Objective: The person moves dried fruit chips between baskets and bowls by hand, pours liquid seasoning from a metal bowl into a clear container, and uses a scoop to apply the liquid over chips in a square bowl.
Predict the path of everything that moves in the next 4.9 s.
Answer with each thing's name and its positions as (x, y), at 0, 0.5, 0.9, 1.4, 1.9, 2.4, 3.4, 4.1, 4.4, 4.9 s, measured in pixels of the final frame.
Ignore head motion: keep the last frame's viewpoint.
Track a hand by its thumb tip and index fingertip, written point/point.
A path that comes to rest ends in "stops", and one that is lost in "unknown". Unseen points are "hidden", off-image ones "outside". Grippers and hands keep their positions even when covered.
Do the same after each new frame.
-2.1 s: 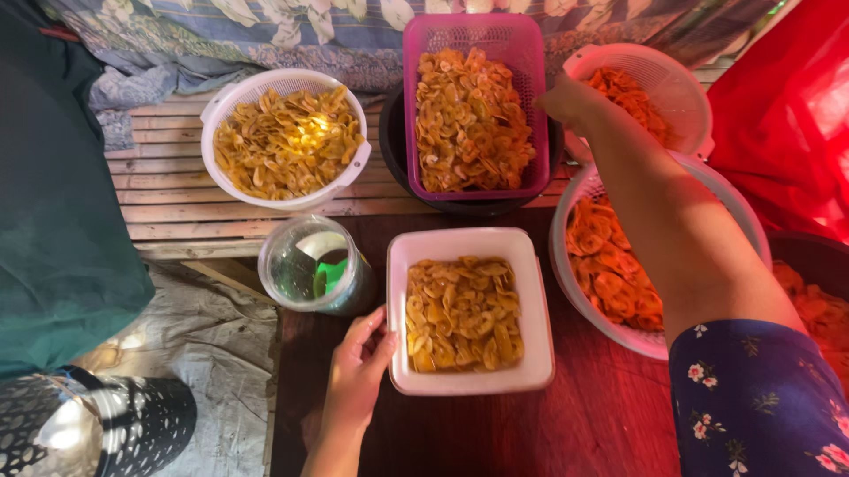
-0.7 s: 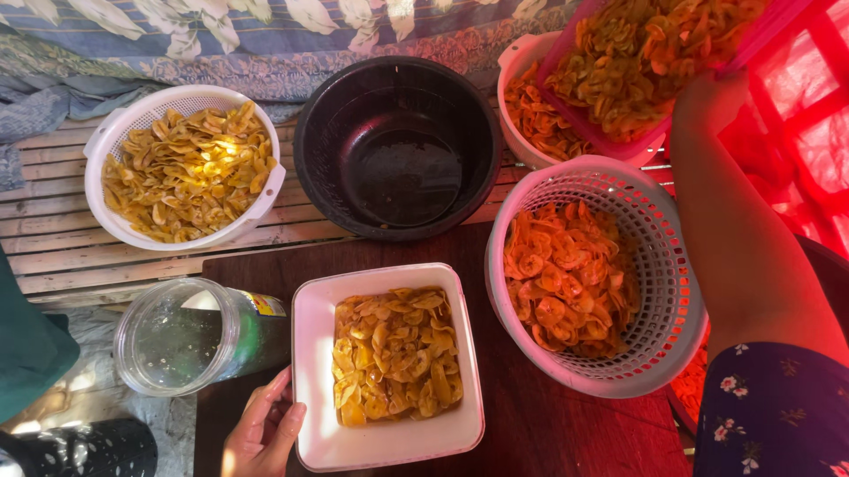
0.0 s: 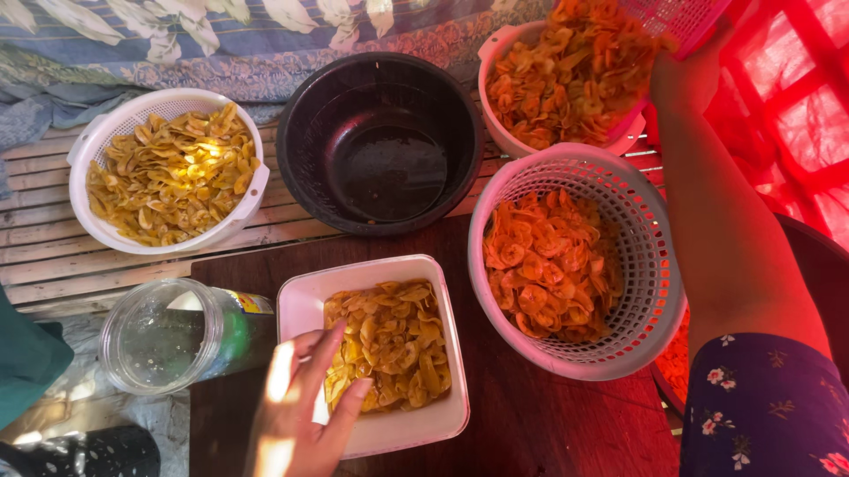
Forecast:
pink rectangular basket: (637, 33) (659, 28) (665, 26) (681, 35) (688, 32) (719, 27) (383, 75) (350, 138) (350, 138) (386, 99)
round white slotted colander: (576, 261) (576, 261) (576, 261) (576, 261) (576, 261) (576, 261) (576, 261) (576, 261) (595, 245) (624, 228)
left hand: (366, 382)/(341, 323) (361, 386)/(340, 331) (356, 384)/(335, 332) (352, 387)/(328, 337) (353, 391)/(330, 340) (350, 397)/(327, 346) (329, 430)/(304, 380) (319, 407)/(285, 355) (365, 187)/(334, 146) (341, 136)/(314, 127)
right hand: (669, 49)/(728, 11) (685, 51)/(733, 4) (678, 68)/(705, 33) (690, 79)/(695, 67) (692, 92)/(697, 79) (712, 78)/(738, 45) (478, 62)/(481, 58) (670, 216)/(693, 195) (682, 259)/(675, 242) (729, 231)/(725, 204)

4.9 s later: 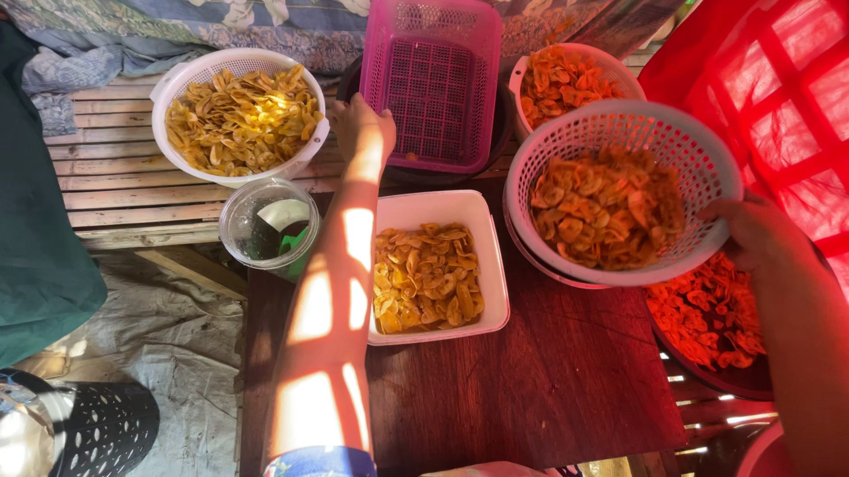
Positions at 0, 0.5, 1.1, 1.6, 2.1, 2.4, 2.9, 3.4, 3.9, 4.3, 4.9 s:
pink rectangular basket: (430, 83) (427, 85) (431, 82) (427, 81) (418, 84) (411, 88) (413, 84) (415, 87) (428, 202) stops
round white slotted colander: (624, 191) (654, 149) (649, 164) (651, 159) (618, 87) (489, 39) (443, 4) (440, 14) (530, 21) (446, 44) (124, 59)
metal bowl: (547, 265) (547, 265) (547, 265) (547, 265) (547, 265) (547, 265) (547, 265) (547, 265) (547, 265) (547, 265) (597, 248)
left hand: (386, 114)/(363, 105) (377, 138)/(350, 121) (374, 144)/(363, 136) (369, 141)/(363, 133) (368, 144)/(362, 135) (368, 144)/(363, 136) (377, 144)/(366, 135) (373, 141)/(365, 137) (464, 69)/(462, 74) (377, 70)/(388, 71) (107, 131)/(107, 111)
right hand: (702, 213)/(699, 193) (748, 173)/(752, 139) (734, 196)/(736, 163) (741, 195)/(747, 159) (720, 104)/(729, 63) (559, 10)/outside (475, 17)/outside (514, 56)/outside (588, 38)/outside (663, 222)/(655, 232) (633, 236)/(635, 221)

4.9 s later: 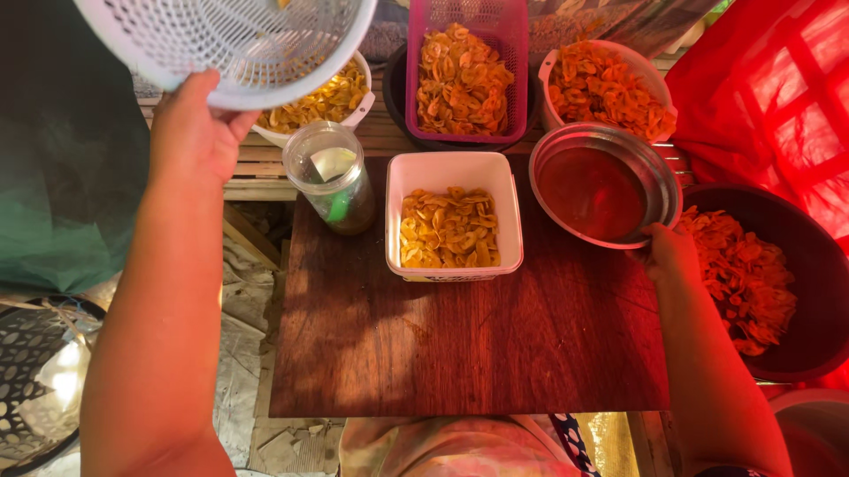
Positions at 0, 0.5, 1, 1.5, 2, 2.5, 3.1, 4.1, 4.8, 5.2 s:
round white slotted colander: (225, 24) (174, 59) (148, 92) (112, 122) (119, 125) (133, 135) (137, 146) (140, 158) (158, 173) (155, 180)
metal bowl: (605, 186) (608, 121) (465, 76) (401, 70) (394, 66) (387, 70) (375, 60) (290, 62) (246, 105) (245, 113)
left hand: (209, 76)/(208, 62) (197, 143)/(189, 130) (199, 173)/(189, 167) (164, 205)/(157, 203) (167, 210)/(160, 206) (174, 221)/(177, 214) (173, 232)/(173, 225) (171, 246)/(175, 236) (187, 259)/(187, 251) (183, 264)/(175, 255)
right hand: (648, 229)/(651, 215) (676, 158)/(674, 147) (551, 96)/(546, 81) (490, 64)/(488, 52) (479, 52)/(478, 25) (472, 46)/(466, 17) (466, 32)/(467, 4) (413, 76)/(409, 11) (393, 136)/(364, 80) (376, 144)/(353, 98)

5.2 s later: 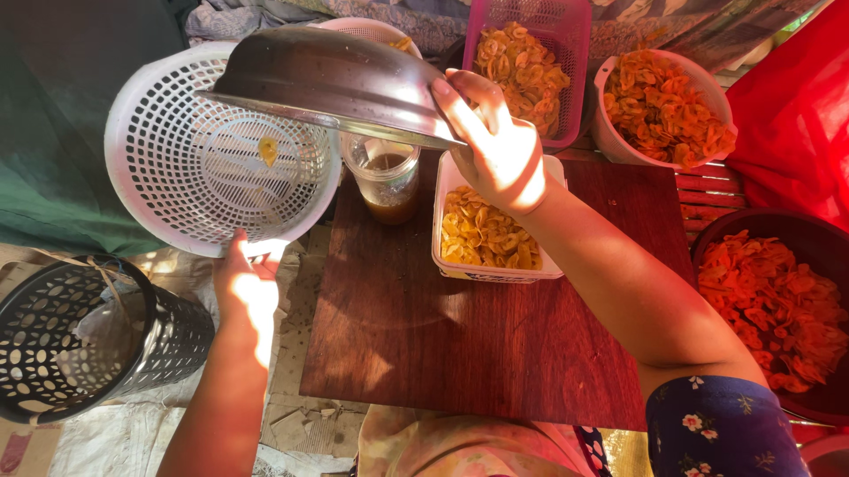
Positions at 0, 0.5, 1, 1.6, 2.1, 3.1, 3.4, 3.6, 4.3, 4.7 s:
round white slotted colander: (222, 148) (203, 156) (207, 163) (181, 129) (483, 60) (672, 140) (671, 126) (679, 131) (667, 184) (655, 200)
metal bowl: (338, 87) (343, 97) (363, 75) (662, 159) (662, 229) (662, 229) (662, 229) (662, 229) (662, 229) hidden
single yellow fruit chip: (268, 150) (268, 150) (268, 150) (268, 150) (268, 150) (268, 150) (639, 169) (650, 174) (689, 150) (590, 45)
left hand: (238, 232)/(230, 223) (221, 241)/(212, 228) (222, 246)/(218, 236) (189, 231)/(190, 221) (413, 143)/(426, 143) (584, 176)/(582, 168) (582, 168)/(575, 159) (593, 167)/(584, 152) (599, 181)/(574, 160) (607, 201)/(596, 159)
right hand: (447, 131)/(437, 83) (453, 137)/(433, 91) (484, 118)/(481, 67) (689, 219)/(701, 197) (703, 229)/(775, 208) (668, 185)/(653, 161) (637, 220)/(620, 199) (622, 218)/(613, 207) (666, 208)/(651, 199) (609, 53)/(604, 25)

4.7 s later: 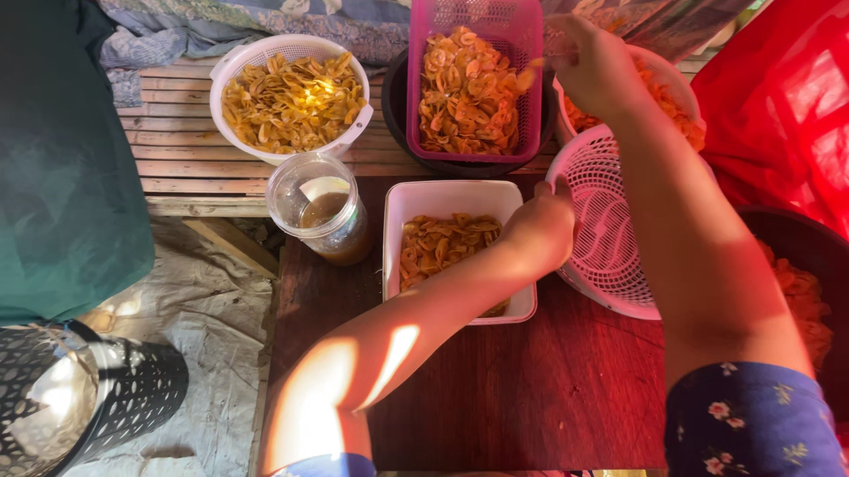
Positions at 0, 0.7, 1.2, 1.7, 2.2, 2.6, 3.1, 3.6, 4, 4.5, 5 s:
round white slotted colander: (624, 223) (631, 227) (631, 227) (624, 217) (625, 219) (626, 213) (626, 215) (626, 213) (628, 211) (628, 209) (629, 205)
square white cracker tub: (456, 252) (447, 268) (649, 138) (724, 120) (730, 158) (742, 159) (754, 160) (765, 160) (778, 167) (787, 164) (838, 154)
left hand: (573, 222)/(558, 175) (374, 291)/(375, 268) (483, 190)/(450, 154) (539, 215)/(524, 182) (546, 213)/(527, 177) (545, 208)/(533, 169) (548, 204)/(539, 165) (548, 209)/(536, 184) (545, 209)/(539, 190) (546, 209)/(541, 190) (545, 200)/(543, 189)
right hand: (560, 60)/(552, 29) (524, 281)/(531, 242) (770, 172)/(799, 93) (720, 191)/(706, 153) (723, 239)/(700, 223) (729, 239)/(742, 228) (764, 240)/(747, 228) (805, 246)/(795, 220) (815, 254)/(820, 225) (837, 265)/(848, 215) outside

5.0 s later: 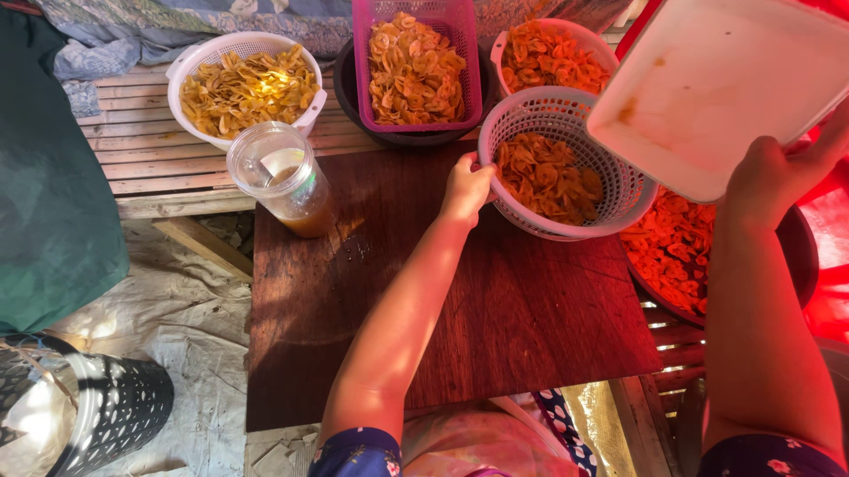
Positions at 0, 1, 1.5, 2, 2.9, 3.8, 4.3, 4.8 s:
square white cracker tub: (716, 90) (412, 209) stops
handful of fruit chips: hidden hidden hidden (648, 242) (743, 192) (408, 228) stops
left hand: (493, 165)/(491, 156) (358, 238)/(342, 195) stops
right hand: (757, 149)/(828, 76) (708, 181)/(740, 178) (605, 251)/(610, 215) (619, 257)/(627, 230) (742, 184)/(745, 180) (579, 152)/(565, 141) (666, 258)/(679, 266) (695, 219)/(741, 226)

